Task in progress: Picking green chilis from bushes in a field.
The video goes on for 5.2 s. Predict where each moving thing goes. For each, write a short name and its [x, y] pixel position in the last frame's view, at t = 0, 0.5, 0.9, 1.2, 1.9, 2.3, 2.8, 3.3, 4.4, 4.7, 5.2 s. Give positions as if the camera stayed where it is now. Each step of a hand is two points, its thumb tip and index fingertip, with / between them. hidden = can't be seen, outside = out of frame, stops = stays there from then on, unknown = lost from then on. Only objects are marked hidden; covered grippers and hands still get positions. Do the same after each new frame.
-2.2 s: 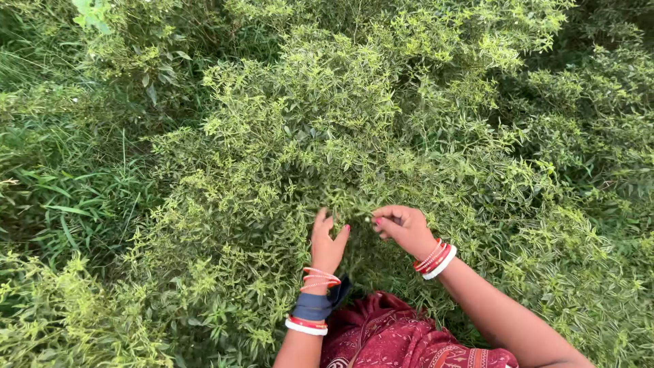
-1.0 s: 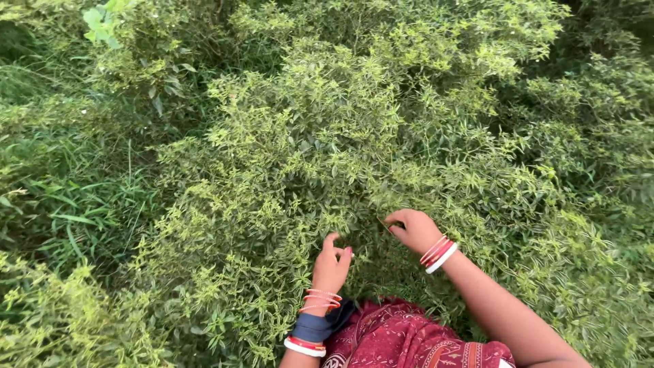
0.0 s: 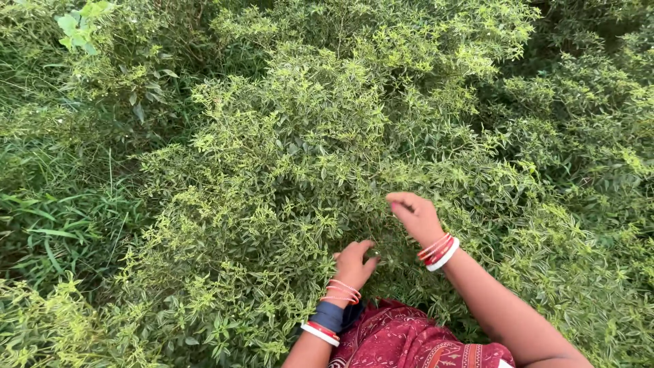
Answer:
left hand: [375, 260]/[372, 245] [359, 263]/[360, 251] [345, 252]/[330, 238] [346, 241]/[332, 216] [366, 270]/[368, 260] [363, 269]/[367, 264] [350, 269]/[333, 243] [279, 265]/[239, 264] [308, 281]/[308, 281] [312, 287]/[305, 288] [310, 284]/[293, 279]
right hand: [393, 206]/[388, 198] [364, 210]/[358, 200] [371, 243]/[367, 236] [373, 244]/[370, 240] [342, 245]/[337, 232] [361, 256]/[362, 253] [368, 258]/[367, 251] [347, 249]/[343, 234] [325, 305]/[316, 302] [284, 247]/[277, 226] [301, 280]/[284, 273]

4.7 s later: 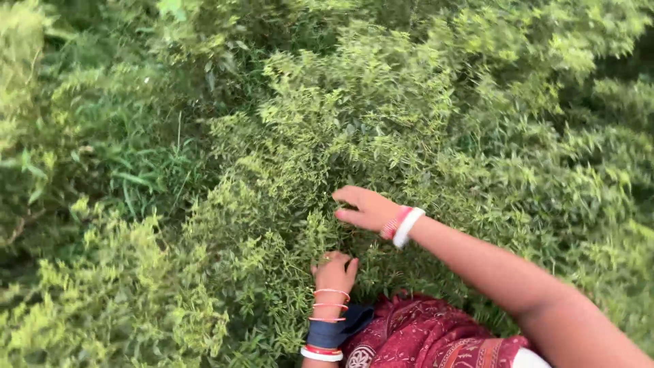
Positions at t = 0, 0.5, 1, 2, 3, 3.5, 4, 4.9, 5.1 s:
left hand: [356, 261]/[349, 262] [354, 258]/[338, 251] [365, 239]/[357, 223] [398, 256]/[389, 237] [401, 252]/[401, 251] [397, 253]/[394, 250] [404, 229]/[381, 199] [416, 251]/[410, 219] [415, 255]/[414, 227]
right hand: [339, 216]/[334, 196] [348, 252]/[332, 242] [386, 247]/[364, 241] [391, 178]/[387, 166] [402, 184]/[398, 177] [390, 211]/[386, 199] [417, 249]/[412, 238] [423, 261]/[422, 255] [423, 263]/[421, 256]

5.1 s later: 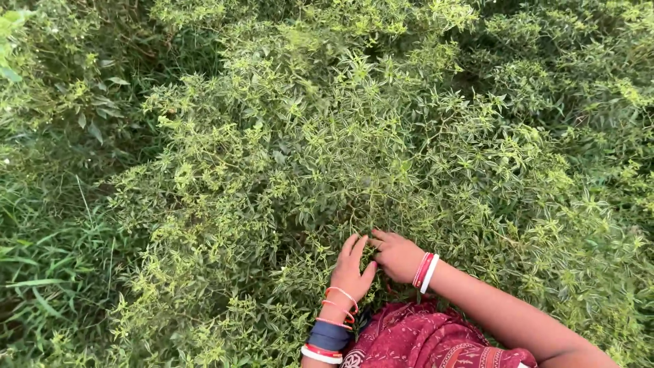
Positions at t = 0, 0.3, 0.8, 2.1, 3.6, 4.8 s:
left hand: [374, 265]/[364, 237] [369, 263]/[365, 240] [366, 264]/[359, 240] [373, 233]/[352, 197] [377, 248]/[369, 219] [409, 240]/[404, 218]
right hand: [384, 267]/[380, 260] [387, 274]/[379, 260] [348, 184]/[341, 154] [380, 250]/[380, 245] [383, 260]/[378, 229] [399, 259]/[386, 234]

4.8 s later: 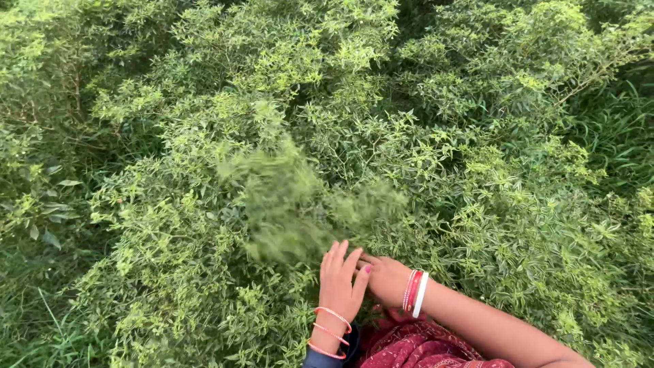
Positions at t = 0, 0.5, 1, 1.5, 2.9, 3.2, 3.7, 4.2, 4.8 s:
leafy chili branch: [404, 164] [400, 163] [399, 173] [397, 176] [400, 187] [382, 188] [355, 130] [382, 145] [408, 123]
left hand: [366, 269]/[358, 249] [383, 273]/[372, 255] [365, 259]/[360, 243] [396, 280]/[394, 269] [506, 354]/[516, 348] [443, 238]/[449, 217] [376, 202]/[368, 195] [446, 217]/[440, 201] [451, 148]/[441, 138]
right hand: [368, 288]/[350, 267] [382, 234]/[378, 202] [398, 280]/[383, 253] [418, 291]/[419, 288] [478, 222]/[464, 203] [443, 232]/[441, 195] [475, 181]/[471, 163] [417, 173]/[411, 152] [432, 171]/[429, 171]

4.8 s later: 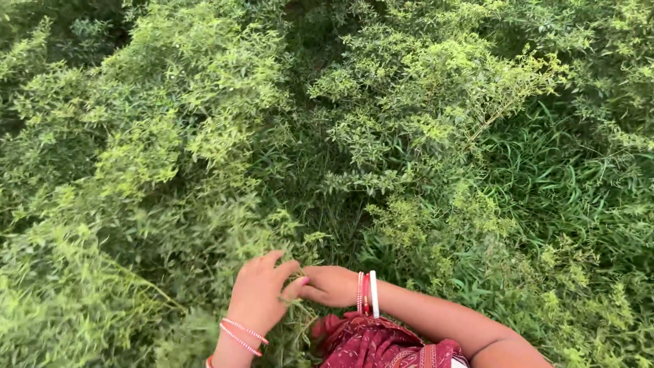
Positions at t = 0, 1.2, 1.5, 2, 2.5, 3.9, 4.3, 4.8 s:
leafy chili branch: [261, 240] [301, 167] hidden hidden hidden hidden hidden hidden
small leafy chili sprig: hidden hidden hidden hidden hidden [364, 147] [361, 173] [362, 142]
left hand: [302, 281]/[293, 264] [302, 150]/[303, 144] [322, 127]/[325, 127] [397, 26]/[395, 29] outside [358, 155]/[358, 157] [343, 175]/[346, 175] [347, 146]/[352, 148]
right hand: [299, 291]/[303, 282] [309, 187]/[310, 187] [326, 149]/[322, 150] [374, 124]/[371, 126] [380, 123]/[377, 123] [347, 156]/[345, 159] [341, 172]/[335, 173] [361, 152]/[379, 148]

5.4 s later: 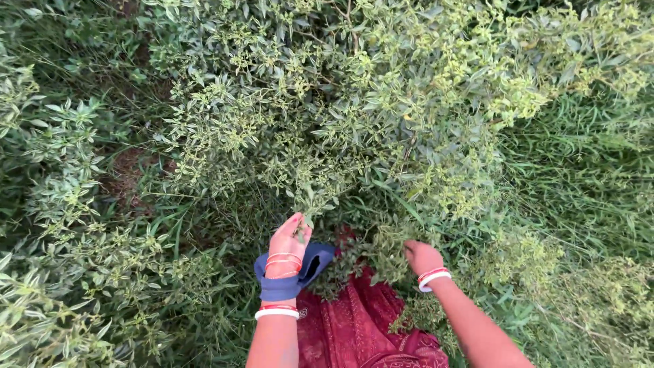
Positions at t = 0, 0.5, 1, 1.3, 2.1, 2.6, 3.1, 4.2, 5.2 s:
small leafy chili sprig: [312, 199] [320, 217] [331, 212] [333, 201] [317, 194] hidden hidden hidden hidden
yellow-green chili branch: [588, 51] [588, 51] [588, 51] [588, 51] [588, 51] [588, 51] [588, 51] [588, 51] [563, 51]
left hand: [294, 220]/[298, 214] [303, 232]/[306, 225] [326, 221]/[327, 216] [328, 221]/[329, 213] [315, 217]/[317, 210] [330, 230]/[336, 222] [388, 232]/[391, 228] [401, 196]/[405, 190] [399, 169]/[404, 161]
right hand: [405, 250]/[405, 243] [381, 245]/[381, 235] [337, 297]/[329, 295] [340, 291]/[335, 283] [327, 317]/[317, 312] [458, 187]/[485, 149] [406, 245]/[403, 231] [460, 247]/[453, 233] [486, 137]/[474, 127]

